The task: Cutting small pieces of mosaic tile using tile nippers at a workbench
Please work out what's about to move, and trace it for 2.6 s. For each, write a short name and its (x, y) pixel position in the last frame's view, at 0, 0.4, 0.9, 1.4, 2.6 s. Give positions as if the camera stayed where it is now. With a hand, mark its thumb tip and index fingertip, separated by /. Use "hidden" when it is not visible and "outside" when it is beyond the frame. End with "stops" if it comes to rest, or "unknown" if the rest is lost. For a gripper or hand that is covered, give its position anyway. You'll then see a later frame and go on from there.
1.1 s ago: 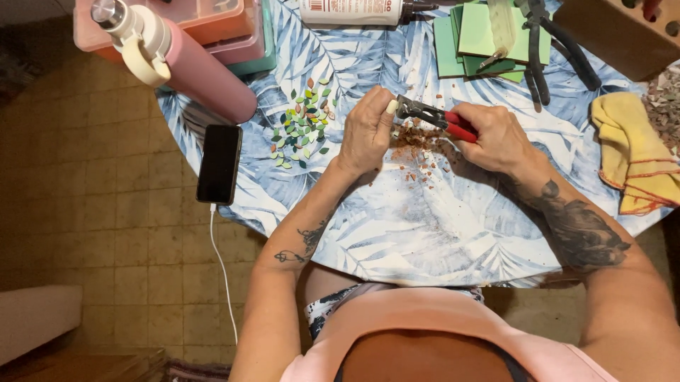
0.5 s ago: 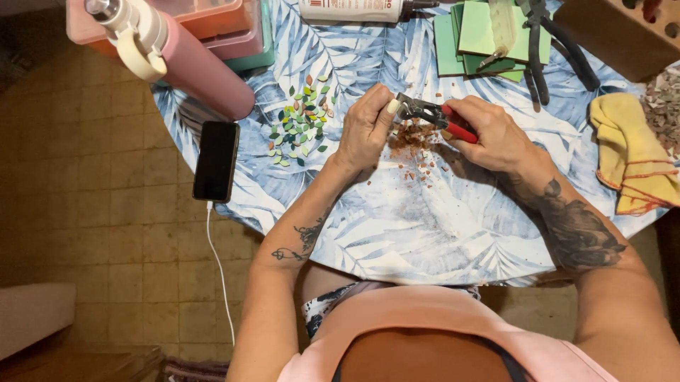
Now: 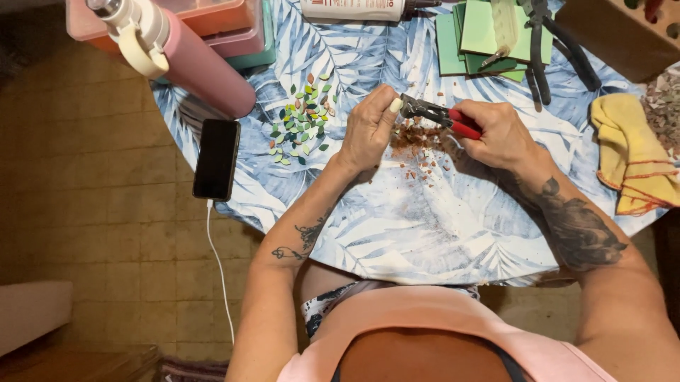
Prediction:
right hand: (458, 138)/(452, 120) (459, 142)/(451, 105) stops

